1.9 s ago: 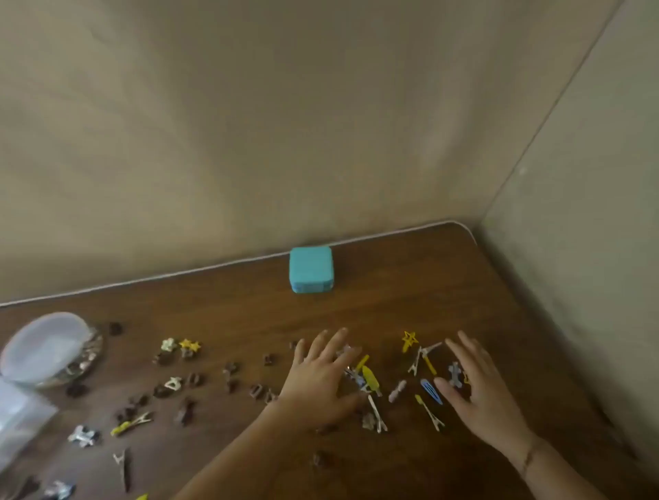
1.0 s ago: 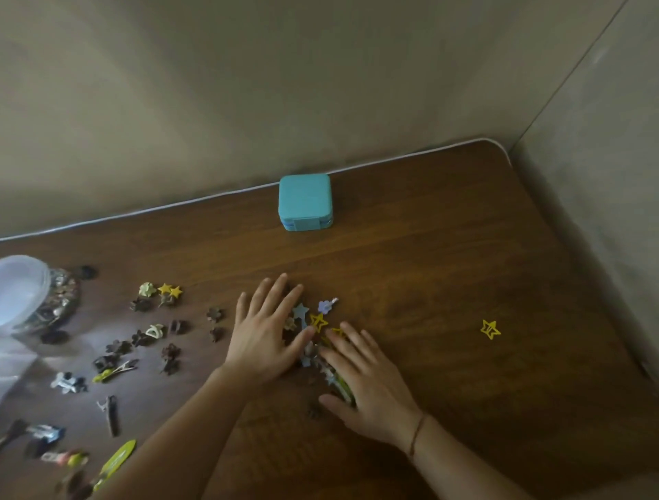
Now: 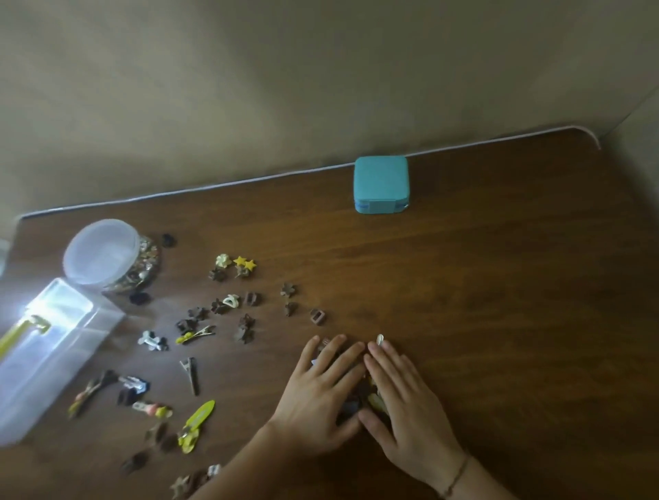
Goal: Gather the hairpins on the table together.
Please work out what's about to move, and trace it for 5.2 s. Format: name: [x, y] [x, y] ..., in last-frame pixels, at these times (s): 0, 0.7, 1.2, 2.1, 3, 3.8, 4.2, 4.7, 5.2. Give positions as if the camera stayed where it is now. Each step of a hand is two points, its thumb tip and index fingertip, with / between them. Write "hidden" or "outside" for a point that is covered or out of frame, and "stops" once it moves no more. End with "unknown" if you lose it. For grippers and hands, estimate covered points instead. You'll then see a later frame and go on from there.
bunch of assorted hair clips: [360, 390] [344, 393] [344, 393] [344, 393] [309, 411] [246, 423] [243, 428] [282, 412] [288, 433]
long yellow-green hair clip: [199, 416] [199, 416] [199, 416] [199, 416] [199, 416] [199, 416] [216, 437] hidden hidden
blue star hair clip: hidden [265, 391] [265, 391] [265, 391] hidden hidden [242, 417] [255, 425] [267, 432]
cream triangular claw clip: [232, 301] [232, 301] [232, 301] [232, 301] hidden hidden hidden [279, 374] [285, 391]
left hand: [371, 408]/[372, 359] [200, 317]/[190, 293] [186, 314]/[190, 287] [173, 316]/[169, 299] [258, 388]/[261, 322] [111, 406]/[115, 364] [206, 439]/[198, 377] [266, 419]/[255, 360] [277, 409]/[275, 355]
right hand: [356, 405]/[363, 352] [212, 302]/[217, 263] [216, 337]/[209, 307] [198, 297]/[189, 289] [263, 389]/[264, 332] [128, 435]/[117, 384] [222, 394]/[222, 350] [272, 404]/[282, 353] [268, 413]/[276, 356]

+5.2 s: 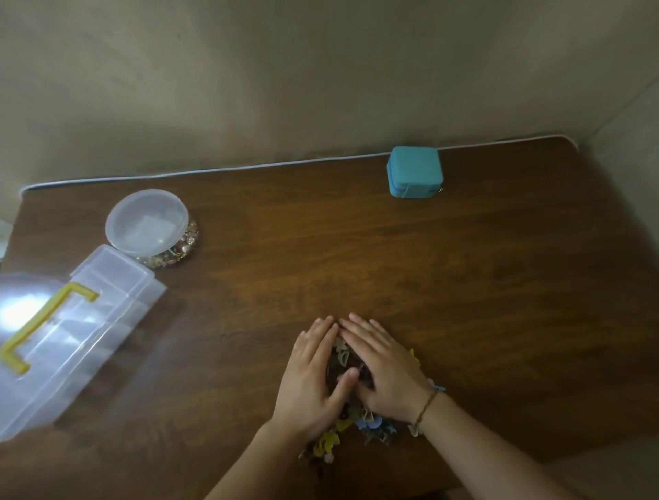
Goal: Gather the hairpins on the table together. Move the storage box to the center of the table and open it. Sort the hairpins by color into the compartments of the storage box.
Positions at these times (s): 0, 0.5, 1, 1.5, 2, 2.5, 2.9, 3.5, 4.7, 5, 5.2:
clear storage box with yellow handle: [67, 335] [67, 335] [67, 335] [73, 337] [305, 273] [334, 267] [337, 268] [337, 268] [325, 299] stops
left hand: [355, 362]/[338, 319] [343, 413]/[316, 354] [167, 318]/[122, 299] outside [265, 293]/[203, 269] [301, 310]/[276, 256] [300, 309]/[275, 257] [302, 307]/[275, 257] [244, 365]/[233, 312] [238, 276]/[240, 266] [244, 304]/[244, 276]
right hand: [340, 370]/[337, 321] [373, 385]/[376, 339] [226, 318]/[229, 278] [133, 288]/[125, 286] [363, 264]/[370, 252] [377, 266]/[367, 289] [379, 270]/[369, 294] [302, 289]/[297, 310] [366, 329]/[360, 319] [351, 377]/[339, 363] [360, 366]/[355, 360]

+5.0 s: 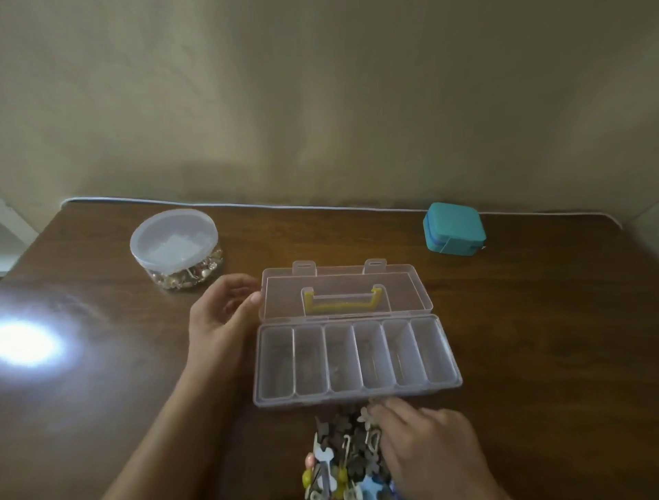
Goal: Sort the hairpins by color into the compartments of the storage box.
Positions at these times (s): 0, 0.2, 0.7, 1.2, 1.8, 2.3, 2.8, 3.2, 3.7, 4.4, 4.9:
clear storage box with yellow handle: [352, 345] [352, 345] [354, 352] [349, 353] [333, 384] [356, 353] [372, 345] [360, 344] stops
white bone-shaped hair clip: [324, 462] [324, 462] [318, 465] [310, 456] [263, 400] stops
hair clip with pink and yellow balls: [309, 469] [309, 469] [309, 469] [309, 469] [309, 469] [294, 470] [259, 379] [254, 398] [254, 398] hidden hidden
blue and white snap clip: hidden hidden hidden hidden hidden hidden outside outside [293, 489] [254, 409] hidden
cream alligator hair clip: hidden hidden hidden hidden hidden hidden outside outside outside outside [311, 495]
left hand: [263, 297]/[265, 288] [261, 335]/[267, 303] [265, 396]/[285, 340] [260, 383]/[281, 341] [251, 383]/[272, 322] [240, 332]/[245, 299] [249, 328]/[250, 308] [248, 327]/[250, 303] [247, 327]/[249, 306] [252, 329]/[245, 297] [250, 329]/[246, 298]
right hand: [381, 459]/[365, 435] [393, 443]/[386, 434] [322, 472]/[280, 478] [309, 482]/[292, 453] [244, 391]/[237, 387] [297, 462]/[269, 461] [247, 394]/[259, 397] outside/[271, 498] outside [254, 405]/[244, 397] outside

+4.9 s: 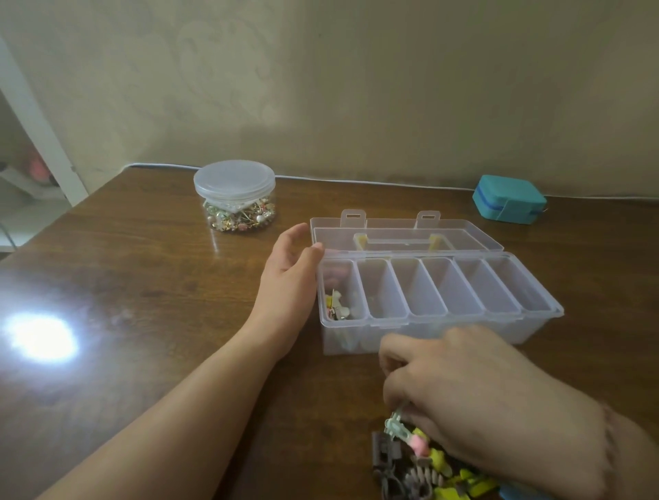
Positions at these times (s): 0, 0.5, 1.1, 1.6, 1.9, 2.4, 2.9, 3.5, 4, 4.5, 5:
clear storage box with yellow handle: [427, 289] [428, 287] [424, 279] [427, 274] [427, 270] [422, 285] [421, 285] [430, 289] stops
cream alligator hair clip: [396, 421] [345, 283] [341, 296] [338, 306] [337, 311] [355, 303] [345, 306] stops
pale hair clip with pink and yellow charms: [418, 444] [418, 444] [418, 444] [418, 444] [418, 444] [418, 444] [418, 444] [385, 430] [339, 310] stops
hair clip with chunky yellow stars: [419, 420] [419, 420] [419, 420] [419, 420] [419, 420] [419, 420] [419, 420] [419, 420] [419, 420] [409, 410] [401, 402]
right hand: [434, 441]/[426, 426] [360, 296]/[365, 294] [399, 335]/[367, 344] [340, 334]/[327, 314] [327, 342]/[311, 308] [362, 294]/[336, 298] [341, 271]/[325, 270] [362, 435]/[344, 405] [323, 284]/[323, 281] unknown

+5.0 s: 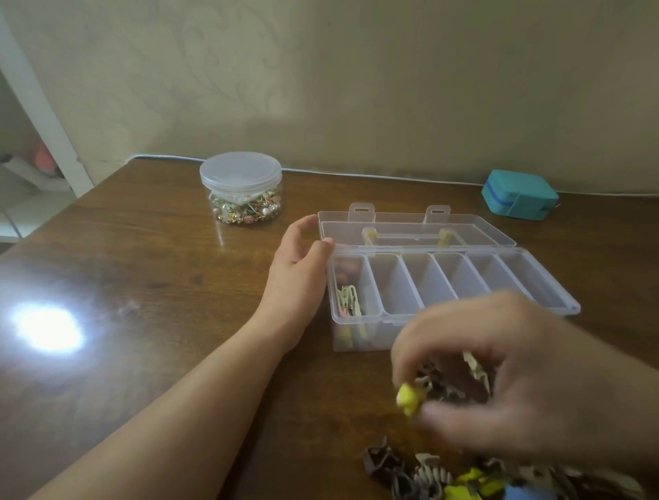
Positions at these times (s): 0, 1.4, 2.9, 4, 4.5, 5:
hair clip with chunky yellow stars: [410, 398] [378, 295] stops
yellow decorated hair clip: [484, 481] hidden [387, 301] [377, 324] stops
yellow leaf-shaped snap clip: [458, 494] [458, 494] [458, 494] hidden [400, 286] hidden

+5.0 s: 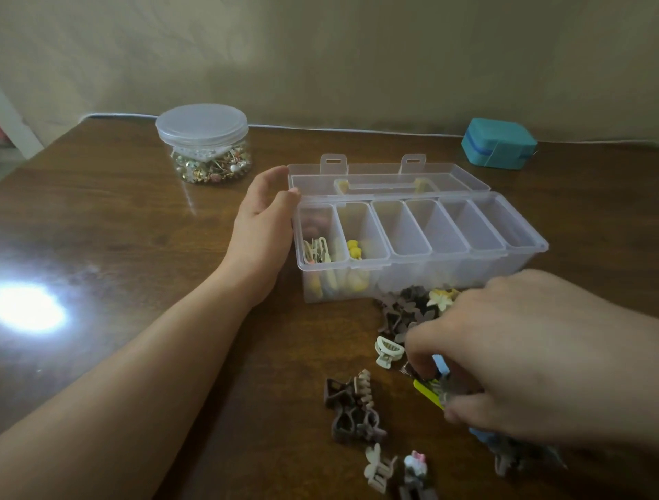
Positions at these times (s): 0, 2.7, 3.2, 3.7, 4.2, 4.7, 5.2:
small white and pink character clip: [415, 465] hidden hidden hidden [358, 256] stops

